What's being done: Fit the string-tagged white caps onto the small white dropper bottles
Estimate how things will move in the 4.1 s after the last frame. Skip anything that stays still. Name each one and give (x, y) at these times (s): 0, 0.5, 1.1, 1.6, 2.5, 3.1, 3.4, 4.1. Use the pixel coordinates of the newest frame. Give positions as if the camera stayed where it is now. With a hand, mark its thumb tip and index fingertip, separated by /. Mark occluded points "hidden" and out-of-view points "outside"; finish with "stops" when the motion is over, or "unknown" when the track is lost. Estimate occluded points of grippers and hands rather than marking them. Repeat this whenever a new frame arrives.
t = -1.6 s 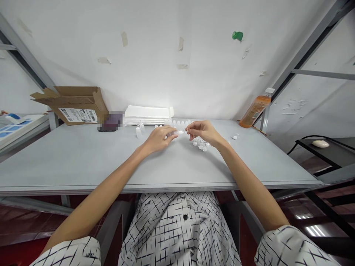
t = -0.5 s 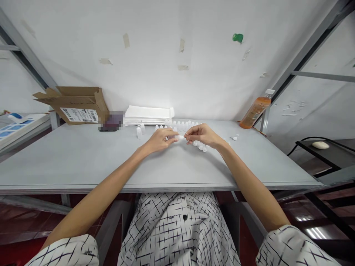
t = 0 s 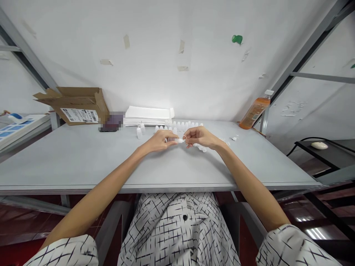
small white dropper bottle: (175, 140) (175, 136) (176, 138) (176, 138) (174, 139) (165, 142) (138, 140) (134, 136)
white cap with string tag: (181, 140) (181, 135) (181, 138) (181, 138) (178, 139) (168, 140) (139, 137) (135, 134)
left hand: (179, 142)/(180, 140) (179, 138)/(179, 138) (180, 140)/(180, 140) (179, 140)/(179, 137) (178, 143)/(176, 141) (167, 144)/(163, 145) (144, 143)/(139, 145) (141, 140)/(132, 145)
right hand: (187, 143)/(185, 140) (187, 135)/(188, 137) (186, 138)/(188, 140) (185, 138)/(186, 138) (182, 135)/(182, 138) stops

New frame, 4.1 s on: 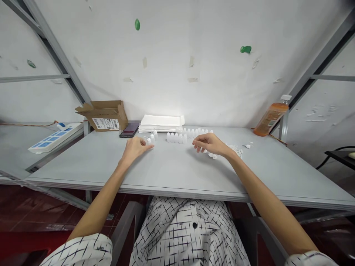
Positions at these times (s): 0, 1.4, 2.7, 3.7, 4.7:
small white dropper bottle: hidden (185, 141) (183, 151) (183, 151) (183, 146)
white cap with string tag: hidden hidden (209, 146) (198, 142) (191, 146)
left hand: (154, 146)/(146, 150) (191, 145)/(189, 136) (186, 152)/(186, 150) (186, 153)/(186, 151) (189, 148)/(189, 147)
right hand: (193, 142)/(195, 148) (192, 141)/(193, 141) (213, 149)/(211, 149) (198, 147)/(201, 146) (191, 146)/(192, 147)

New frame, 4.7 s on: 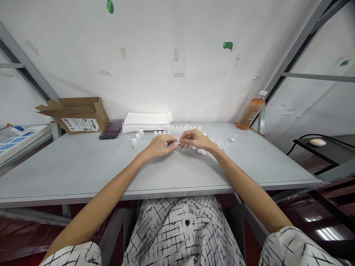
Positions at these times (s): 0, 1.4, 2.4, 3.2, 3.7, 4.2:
left hand: (177, 146)/(177, 144) (179, 140)/(180, 134) (177, 141)/(177, 137) (179, 146)/(181, 144) (179, 144)/(181, 142) (178, 143)/(179, 140)
right hand: (179, 143)/(180, 144) (178, 139)/(177, 136) (193, 147)/(193, 148) (189, 134)/(188, 134) (184, 144)/(182, 143) (180, 141)/(181, 141)

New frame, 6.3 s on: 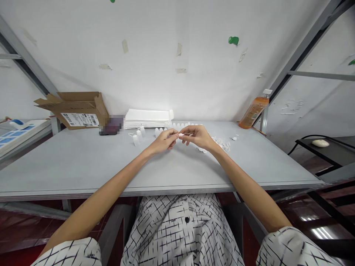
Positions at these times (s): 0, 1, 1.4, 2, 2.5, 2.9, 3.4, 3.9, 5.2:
right hand: (178, 137)/(179, 137) (179, 135)/(180, 138) (178, 136)/(180, 139) (180, 133)/(178, 133) (181, 136)/(179, 135) (180, 132)/(181, 138) (179, 131)/(182, 138) (180, 132)/(186, 139) (182, 132)/(181, 134)

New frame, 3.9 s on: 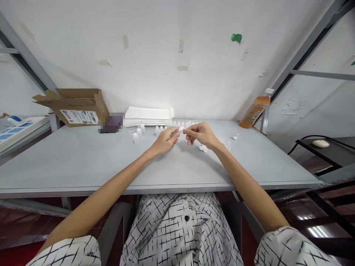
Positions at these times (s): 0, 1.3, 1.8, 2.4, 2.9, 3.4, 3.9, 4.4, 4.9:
left hand: (181, 133)/(182, 135) (186, 131)/(183, 133) (184, 136)/(185, 134) (185, 132)/(186, 132) (182, 132)/(183, 126) (180, 135)/(184, 130) (181, 136)/(185, 132) (182, 138)/(185, 132) (184, 139)/(182, 134)
right hand: (180, 131)/(187, 138) (183, 130)/(181, 132) (186, 130)/(184, 134) (185, 131)/(184, 136) (186, 127)/(185, 132) (184, 132)/(182, 130) (183, 131)/(185, 136) (184, 126)/(191, 139) (181, 130)/(190, 140)

